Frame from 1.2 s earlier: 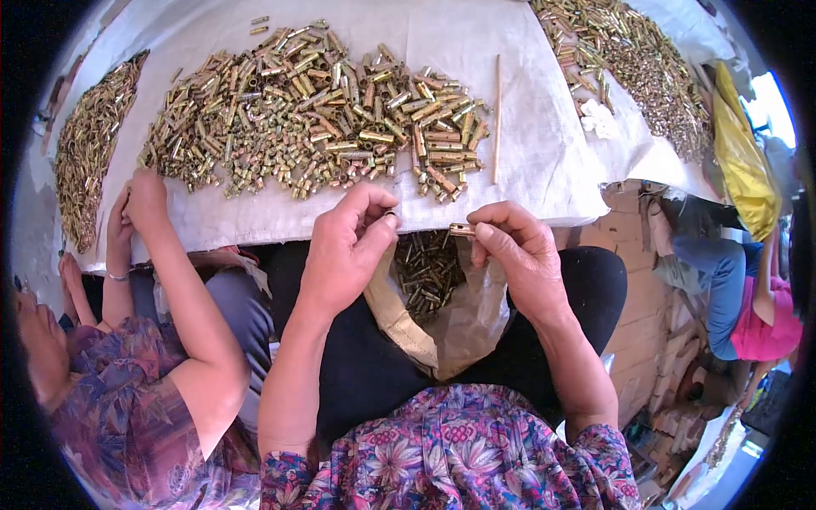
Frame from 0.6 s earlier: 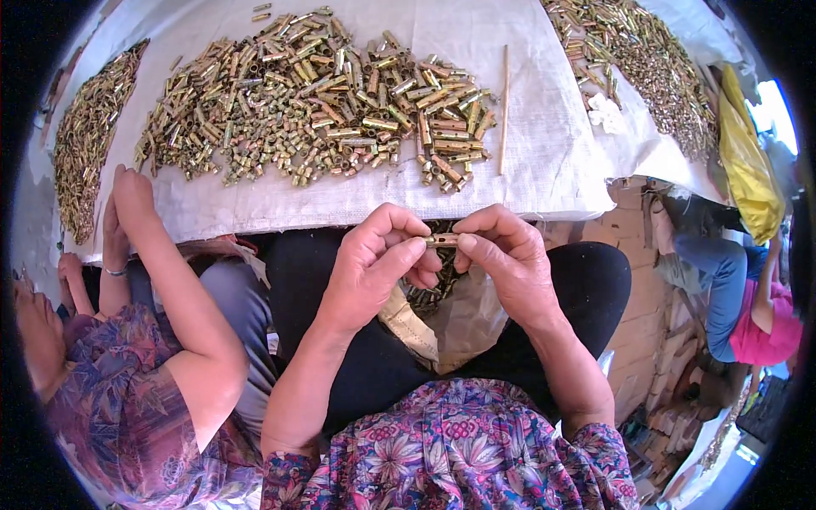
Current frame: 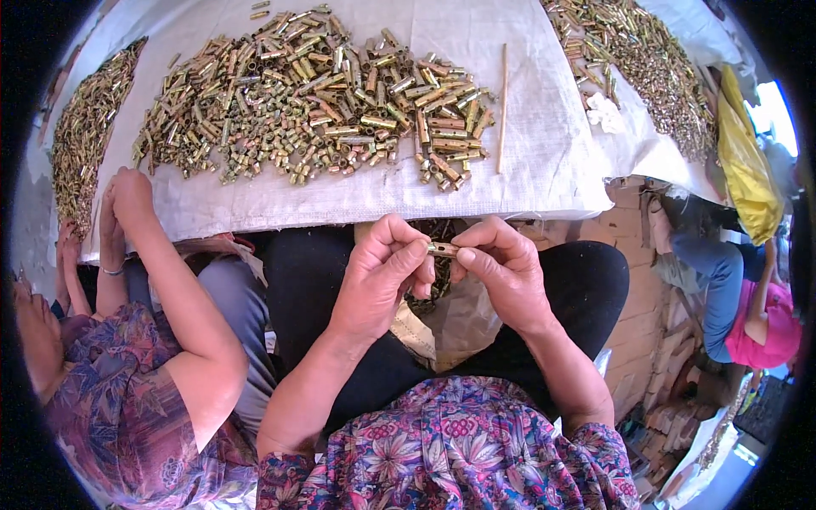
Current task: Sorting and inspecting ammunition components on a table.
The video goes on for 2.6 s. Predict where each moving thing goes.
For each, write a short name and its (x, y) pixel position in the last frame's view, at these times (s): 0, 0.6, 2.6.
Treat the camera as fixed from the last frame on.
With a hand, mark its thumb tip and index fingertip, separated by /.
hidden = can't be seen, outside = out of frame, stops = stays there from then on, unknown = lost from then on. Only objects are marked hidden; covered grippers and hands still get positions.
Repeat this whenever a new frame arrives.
left hand: (419, 242)/(421, 246) (413, 262)/(415, 244) (438, 230)/(433, 225)
right hand: (461, 255)/(459, 248) (466, 259)/(463, 243) (472, 235)/(469, 233)

